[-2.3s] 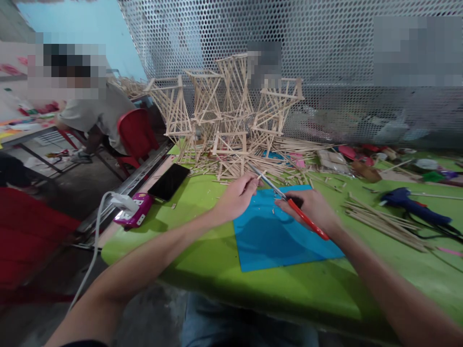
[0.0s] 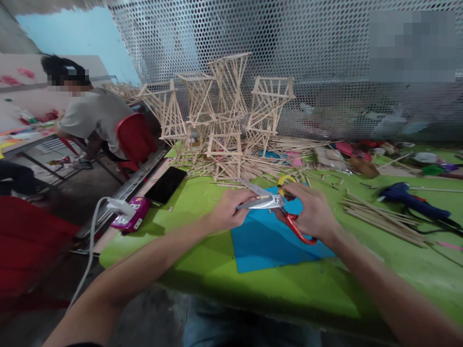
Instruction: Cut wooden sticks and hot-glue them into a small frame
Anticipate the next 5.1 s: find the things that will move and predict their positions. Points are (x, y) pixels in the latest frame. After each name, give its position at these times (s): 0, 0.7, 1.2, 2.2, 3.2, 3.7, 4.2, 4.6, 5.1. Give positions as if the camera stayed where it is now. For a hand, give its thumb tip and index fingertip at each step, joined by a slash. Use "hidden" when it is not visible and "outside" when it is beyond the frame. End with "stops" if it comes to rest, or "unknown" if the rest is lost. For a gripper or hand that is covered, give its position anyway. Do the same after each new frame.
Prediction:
single thin wooden stick: (255, 200) (252, 185) (252, 184) (251, 182) (253, 185) (254, 187) (254, 189) (252, 185) (248, 186)
left hand: (252, 202)/(255, 207) (255, 185)/(249, 197) (254, 200)/(257, 204) (255, 185)/(257, 187) (256, 187)/(261, 195) (260, 187)/(266, 195) (259, 192)/(258, 204) (254, 188)/(257, 197) (255, 185)/(256, 198)
right hand: (278, 208)/(280, 198) (272, 204)/(290, 204) (272, 208)/(282, 198) (269, 205)/(288, 208) (267, 209)/(276, 207) (268, 213)/(276, 209) (271, 207)/(288, 211) (271, 207)/(290, 212) (270, 211)/(286, 215)

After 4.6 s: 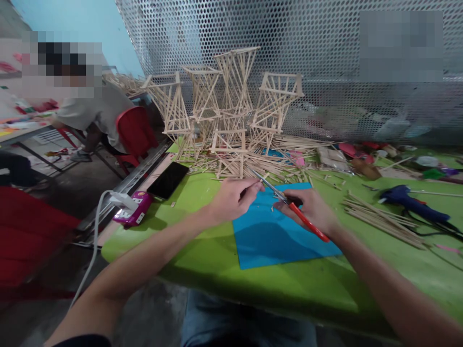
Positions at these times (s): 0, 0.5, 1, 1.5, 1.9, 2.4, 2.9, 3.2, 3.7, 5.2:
scissors with red and yellow handles: (289, 202) (288, 202) (291, 197) (289, 203) (289, 206) (291, 207) (307, 183) (304, 172) (288, 196) (288, 197)
single thin wooden stick: (258, 183) (254, 183) (256, 180) (254, 183) (252, 186) (251, 189) (251, 179) (251, 180) (250, 190) hidden
left hand: (260, 186)/(262, 195) (261, 183)/(261, 196) (260, 180)/(264, 189) (261, 184)/(260, 194) (258, 190)/(258, 197) (258, 191)/(256, 199) (256, 183)/(257, 182) (257, 187)/(258, 181) (255, 195)/(264, 190) (260, 198)/(264, 195)
right hand: (275, 205)/(293, 211) (274, 210)/(289, 214) (277, 200)/(292, 204) (277, 205)/(289, 213) (277, 210)/(286, 217) (277, 217)/(284, 223) (293, 185)/(303, 184) (294, 181)/(312, 168) (279, 204)/(290, 189) (282, 202)/(291, 187)

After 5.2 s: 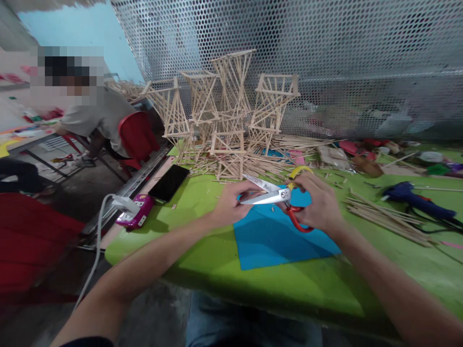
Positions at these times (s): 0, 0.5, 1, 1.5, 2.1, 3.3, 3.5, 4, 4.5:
single thin wooden stick: hidden hidden hidden (249, 181) (249, 187) (250, 194) (251, 194) (253, 195) (255, 192)
left hand: (259, 198)/(263, 195) (255, 199)/(263, 194) (258, 193)/(261, 189) (258, 183)/(254, 190) (260, 188)/(253, 200) (258, 196)/(262, 198) (256, 196)/(262, 196) (258, 198)/(261, 201) (262, 194)/(266, 200)
right hand: (282, 202)/(290, 187) (281, 202)/(291, 188) (286, 201)/(289, 192) (281, 201)/(298, 204) (271, 206)/(283, 198) (278, 204)/(289, 187) (277, 205)/(287, 188) (280, 206)/(285, 191) (288, 200)/(304, 206)

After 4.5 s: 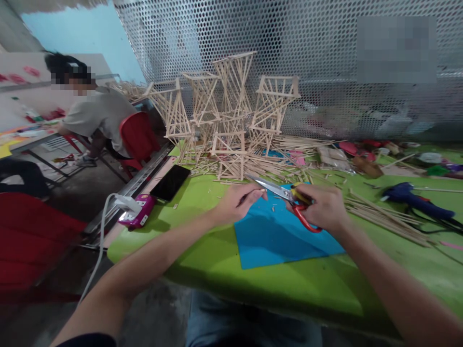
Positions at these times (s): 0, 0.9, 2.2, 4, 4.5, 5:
scissors with red and yellow handles: (291, 198) (286, 198) (288, 201) (283, 202) stops
single thin wooden stick: (256, 192) (254, 196) (257, 198) (259, 204) (258, 203) (254, 189)
bundle of wooden sticks: (387, 220) (387, 220) (387, 220) (387, 220) (379, 214) (374, 178)
left hand: (263, 194)/(267, 200) (258, 198)/(261, 198) (264, 199)/(265, 206) (265, 207)/(267, 206) (266, 206)/(267, 205) (261, 189)/(264, 191)
right hand: (288, 200)/(305, 206) (280, 206)/(287, 193) (284, 206)/(302, 208) unknown

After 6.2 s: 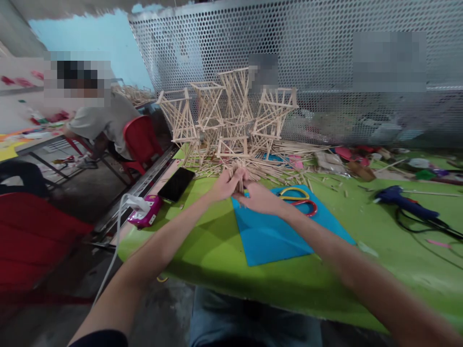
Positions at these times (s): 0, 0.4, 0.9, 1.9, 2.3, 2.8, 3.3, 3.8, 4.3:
scissors with red and yellow handles: (288, 200) (277, 203) (280, 201) (324, 201) (354, 200) stops
bundle of wooden sticks: (238, 183) (239, 170) (228, 207) (228, 211) stops
small wooden stick frame: (233, 153) (233, 153) (233, 153) (233, 153) (233, 153) (234, 152) (272, 175) (283, 191) (298, 172)
left hand: (245, 169)/(245, 180) (249, 170)/(243, 178) (235, 221)/(230, 212) (247, 185)/(246, 184) (224, 160)/(217, 149) (218, 152)/(220, 149) (252, 177)/(258, 172) (256, 192)/(259, 175) (249, 184)/(253, 181)

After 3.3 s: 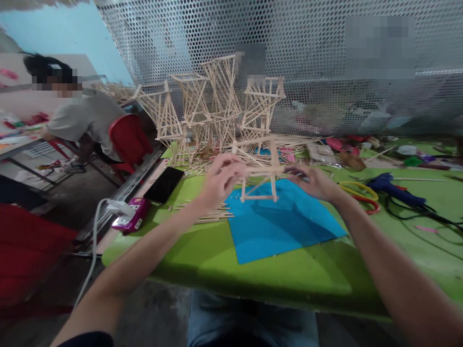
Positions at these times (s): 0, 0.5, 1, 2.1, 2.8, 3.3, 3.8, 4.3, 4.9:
small wooden stick frame: (258, 171) (272, 186) (288, 166) (266, 177) (265, 177) (265, 177) (265, 177) (265, 177) (259, 180)
single thin wooden stick: hidden hidden hidden hidden hidden (218, 205) (264, 210) (272, 198) (259, 193)
left hand: (239, 173)/(245, 168) (245, 189)/(247, 171) (239, 181)/(244, 177) (255, 207)/(253, 200) (225, 212)/(223, 209) (220, 212)/(220, 214) (263, 215)/(261, 212) (262, 212)/(258, 195) (246, 206)/(247, 204)
right hand: (289, 181)/(282, 172) (282, 195)/(275, 178) (298, 175)/(297, 176) (272, 187)/(272, 190) (282, 189)/(285, 193) (265, 213)/(263, 216) (262, 223)/(255, 214) (278, 198)/(275, 201) (265, 192)/(262, 196)

